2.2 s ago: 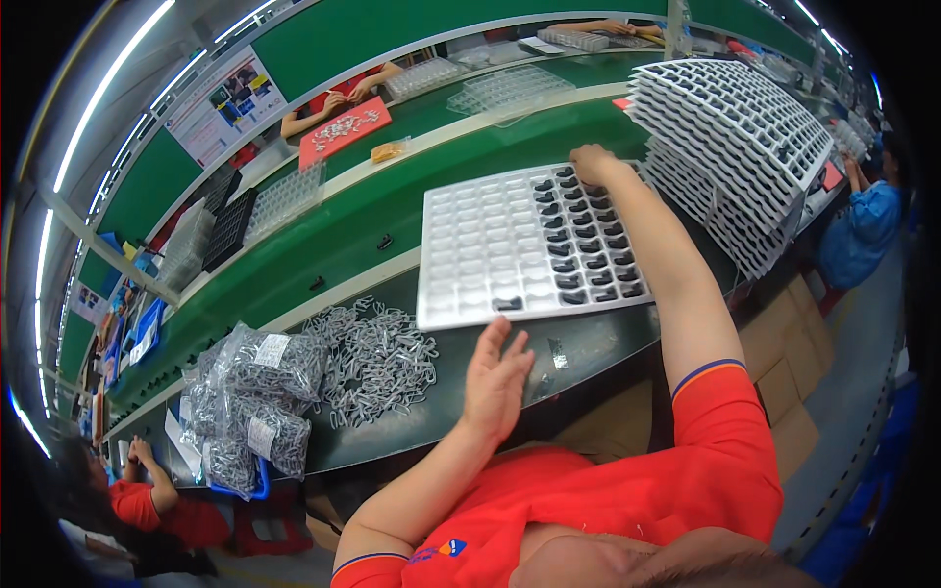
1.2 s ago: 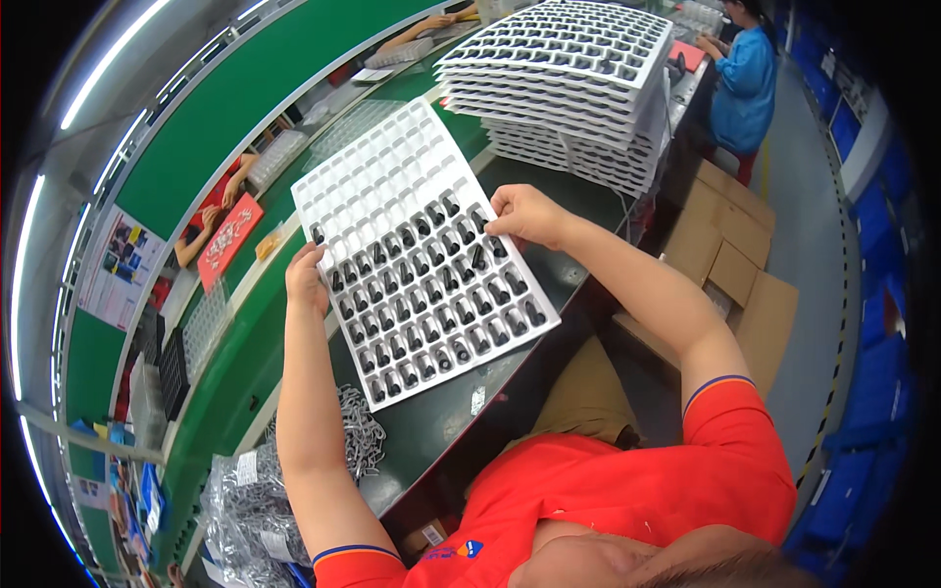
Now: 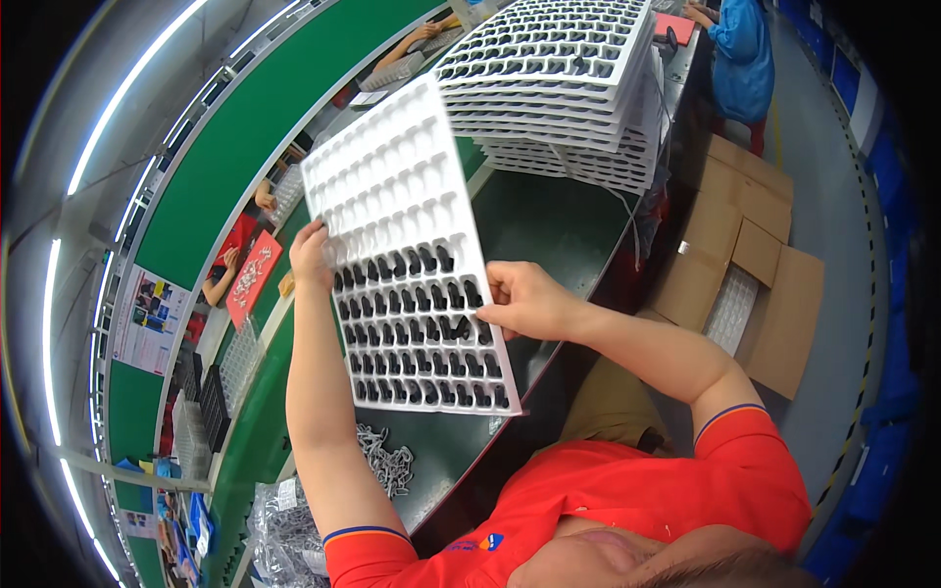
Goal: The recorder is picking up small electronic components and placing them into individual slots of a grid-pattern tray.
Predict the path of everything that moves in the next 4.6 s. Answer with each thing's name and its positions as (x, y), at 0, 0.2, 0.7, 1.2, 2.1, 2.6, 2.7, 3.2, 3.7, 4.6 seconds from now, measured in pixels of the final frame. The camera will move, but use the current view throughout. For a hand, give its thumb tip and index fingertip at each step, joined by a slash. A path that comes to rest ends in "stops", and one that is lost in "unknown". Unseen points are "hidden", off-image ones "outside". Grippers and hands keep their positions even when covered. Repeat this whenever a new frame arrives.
white grid tray, half filled: (400, 262) (428, 252) (479, 269) (463, 258) (459, 263) (466, 265) (470, 261) (478, 273) (477, 258) (465, 269)
red board with small white parts: (382, 141) (382, 141) (382, 141) (382, 141) (377, 122) (376, 115) (381, 113) (362, 132) (335, 160) (330, 194)
left hand: (323, 230)/(321, 220) (355, 188)/(356, 180) (408, 198)/(407, 189) (404, 156)/(413, 157) (421, 148)/(423, 143) (413, 146)/(411, 138) (403, 146)/(400, 136) (349, 173)/(343, 166) (322, 200)/(316, 197) (361, 314)/(358, 308)
right hand: (477, 312)/(484, 306) (486, 339)/(490, 333) (520, 343)/(524, 341) (516, 302)/(511, 278) (502, 329)/(492, 312) (502, 335)/(492, 315) (500, 328)/(491, 305) (512, 337)/(506, 313) (509, 324)/(500, 320) (553, 314)/(549, 305)

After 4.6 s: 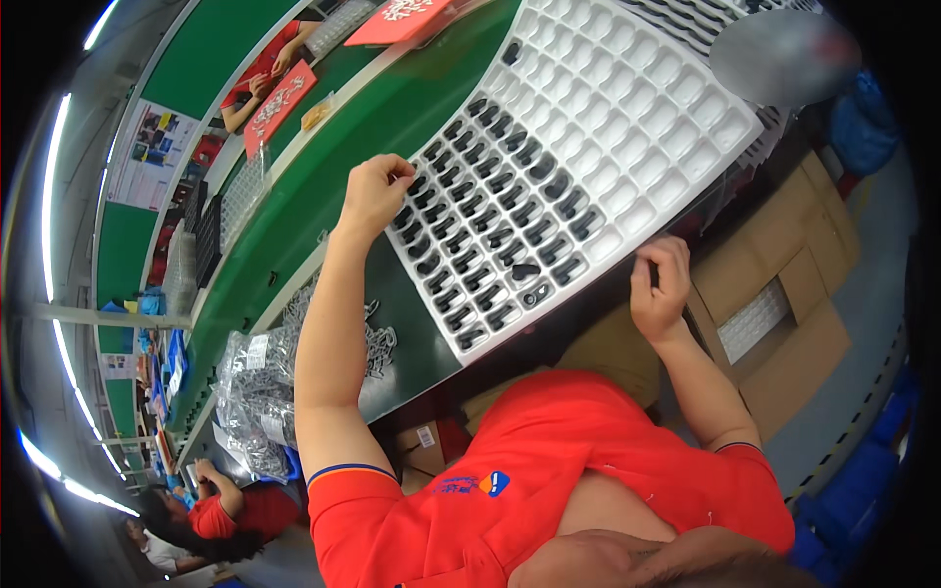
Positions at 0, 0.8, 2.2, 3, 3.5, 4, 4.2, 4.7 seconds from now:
black earbud shell: (410, 181) (307, 251) (297, 282) (322, 278) (328, 280) (320, 273) (308, 281) (334, 218)
left hand: (410, 172)/(408, 164) (329, 227)/(331, 219) (334, 250)/(329, 246) (363, 257)/(357, 243) (361, 256)/(359, 243) (351, 257)/(352, 247) (343, 259)/(342, 245) (336, 270)/(333, 262)
right hand: (635, 261)/(637, 250) (382, 244)/(379, 242) (368, 269)/(363, 267) (361, 243)/(365, 236) (364, 249)/(370, 242) (359, 257)/(362, 247) (349, 258)/(351, 249) (363, 198)/(353, 197)

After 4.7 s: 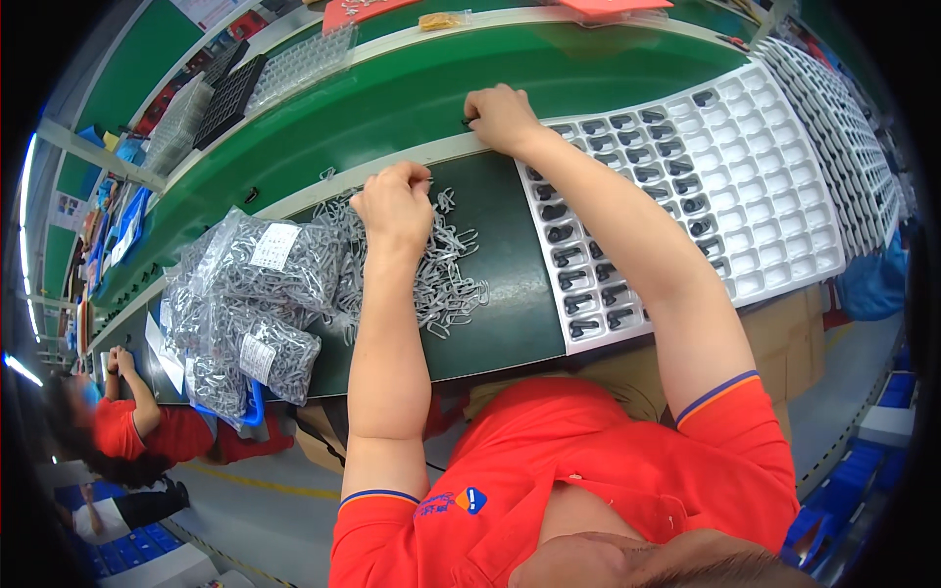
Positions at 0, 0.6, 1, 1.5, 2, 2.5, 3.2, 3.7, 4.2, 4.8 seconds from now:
black earbud shell: (469, 119) (445, 133) stops
black earbud shell: hidden hidden hidden hidden (522, 197) (489, 183) (508, 181) (492, 170) (496, 114) (491, 121)
small gray plastic clip: hidden hidden hidden (539, 111) (527, 132) (477, 175) (481, 177) (467, 173) hidden hidden
left hand: (414, 180)/(413, 170) (406, 172)/(403, 162) (410, 156)/(404, 147) (555, 206)/(557, 201) (513, 186)/(513, 177) (475, 183)/(472, 167) (475, 180)/(477, 166) (464, 172)/(464, 161) (544, 183)/(548, 178) (418, 155)/(412, 146)
right hand: (474, 120)/(463, 113) (452, 198)/(443, 190) (452, 190)/(444, 179) (546, 114)/(539, 109) (535, 132)/(528, 129) (486, 172)/(489, 169) (483, 174)/(489, 170) (472, 170)/(479, 164) (498, 102)/(495, 98) (483, 216)/(475, 211)

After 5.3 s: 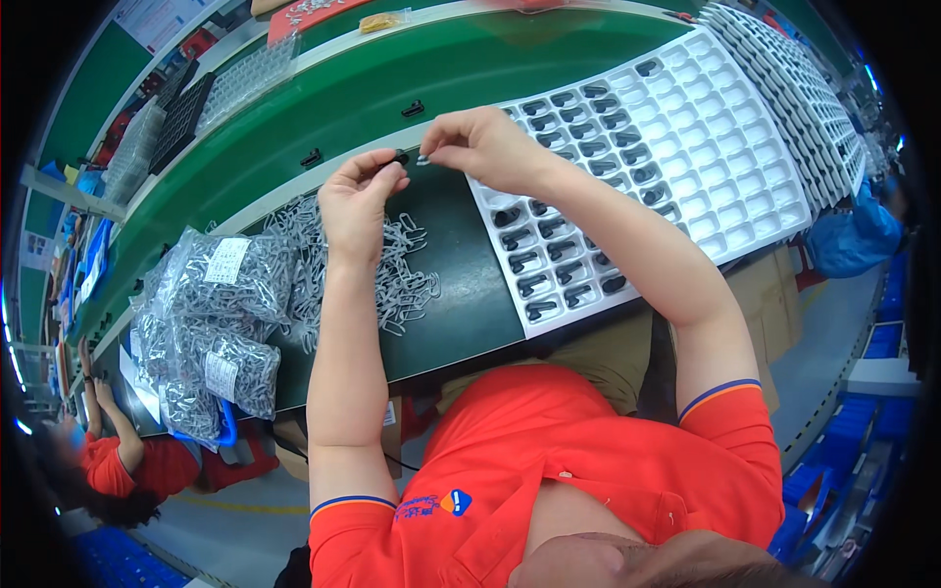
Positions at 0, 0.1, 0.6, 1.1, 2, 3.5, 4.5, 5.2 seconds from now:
black earbud shell: (400, 157) (410, 154) (417, 162) (427, 109) (323, 137) stops
black earbud shell: hidden hidden hidden (482, 155) (462, 153) (404, 157) (408, 159) (446, 96)
small gray plastic clip: hidden hidden hidden hidden hidden (447, 166) (407, 165) hidden
left hand: (398, 166)/(390, 151) (409, 169)/(399, 150) (423, 175)/(417, 153) (417, 171)/(412, 156) (415, 171)/(410, 157) (404, 162)/(400, 157) (411, 175)/(400, 153) (447, 190)/(447, 171)
right hand: (434, 168)/(433, 161) (438, 153)/(438, 149) (428, 163)/(434, 159) (435, 111)/(441, 105) (473, 151)/(451, 138) (463, 162)/(458, 159) (419, 160)/(424, 157) (449, 96)/(449, 92)

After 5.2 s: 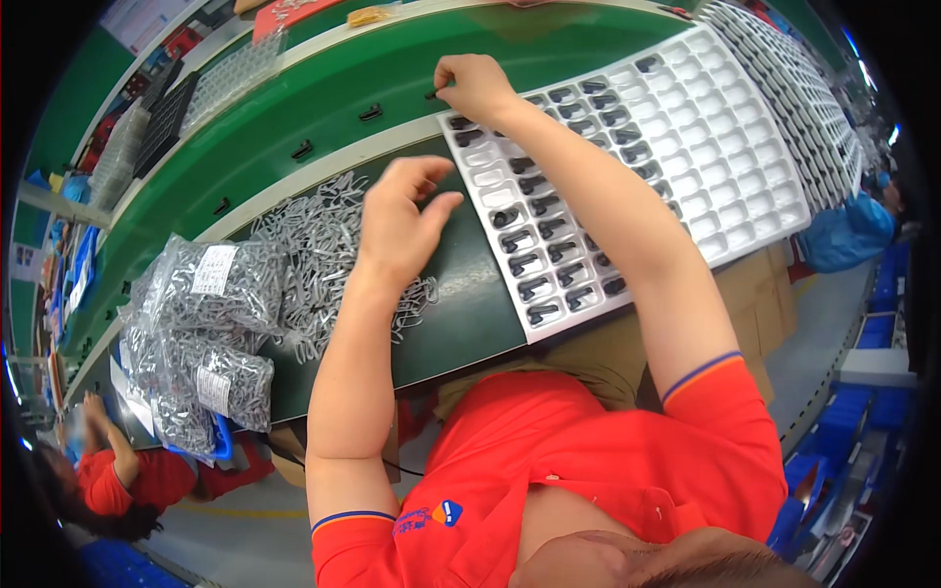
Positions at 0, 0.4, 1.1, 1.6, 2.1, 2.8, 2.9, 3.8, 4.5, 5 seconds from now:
black earbud shell: (504, 218) hidden hidden (453, 177) (365, 146) (401, 160) (400, 162) (434, 91) (363, 117) (363, 117)
black earbud shell: (468, 137) (468, 137) (468, 137) (468, 137) (468, 137) (468, 137) (468, 137) (468, 137) (446, 144) (357, 160)
small gray plastic clip: hidden hidden hidden hidden (407, 143) (404, 164) (402, 167) hidden hidden hidden
left hand: (438, 193)/(437, 173) (488, 228)/(501, 214) (484, 234)/(497, 221) (455, 190)/(457, 179) (367, 153)/(364, 139) (408, 173)/(400, 151) (410, 174)/(403, 152) (436, 187)/(431, 164) (409, 168)/(405, 155) (363, 151)/(354, 139)
right hand: (436, 94)/(436, 89) (443, 80)/(441, 79) (376, 176)/(371, 170) (371, 185)/(368, 179) (415, 149)/(407, 139) (419, 157)/(419, 152) (417, 161)/(420, 155) (443, 82)/(445, 80) (461, 142)/(440, 130) (425, 224)/(410, 204)

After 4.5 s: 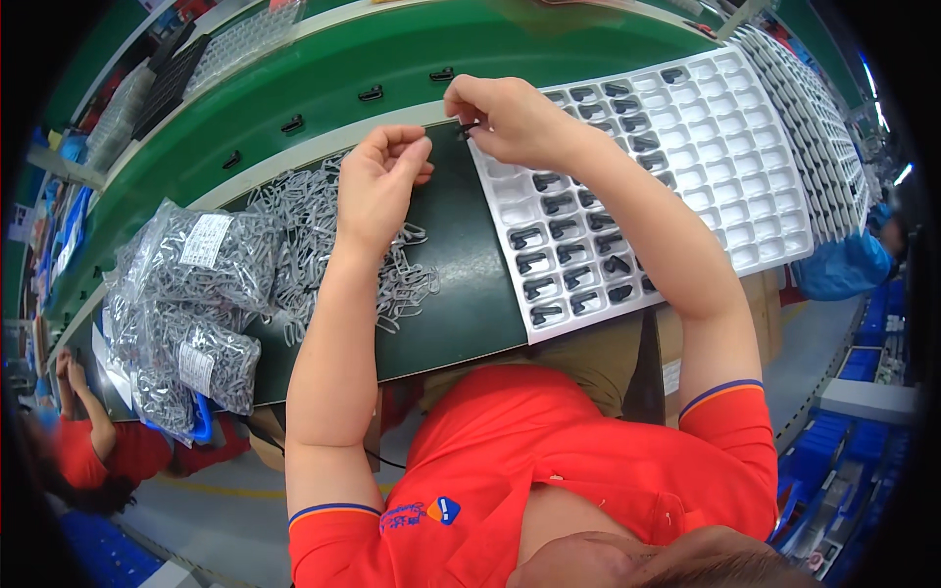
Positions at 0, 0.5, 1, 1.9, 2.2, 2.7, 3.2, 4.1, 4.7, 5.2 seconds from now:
black earbud shell: (468, 128) (374, 133) (387, 134) (429, 155) (431, 158) (446, 158) (461, 72) (427, 83) stops
black earbud shell: (480, 109) (480, 109) (480, 109) (480, 109) (480, 109) (480, 109) (480, 109) (436, 134) (395, 120) (406, 129)
small gray plastic clip: hidden hidden (418, 209) (445, 148) (433, 154) hidden hidden hidden hidden hidden
left hand: (425, 148)/(422, 134) (381, 124)/(372, 111) (384, 125)/(370, 121) (440, 165)/(435, 145) (444, 168)/(441, 141) (442, 162)/(445, 140) (448, 167)/(434, 126) (425, 138)/(435, 126) (391, 125)/(401, 112) (396, 131)/(411, 110)
right hand: (482, 128)/(462, 113) (435, 208)/(421, 185) (438, 214)/(419, 204) (459, 146)/(462, 138) (451, 153)/(454, 147) (452, 154)/(458, 146) (470, 68)/(474, 60) (431, 140)/(416, 122) (424, 242)/(425, 232) (450, 208)/(429, 204)

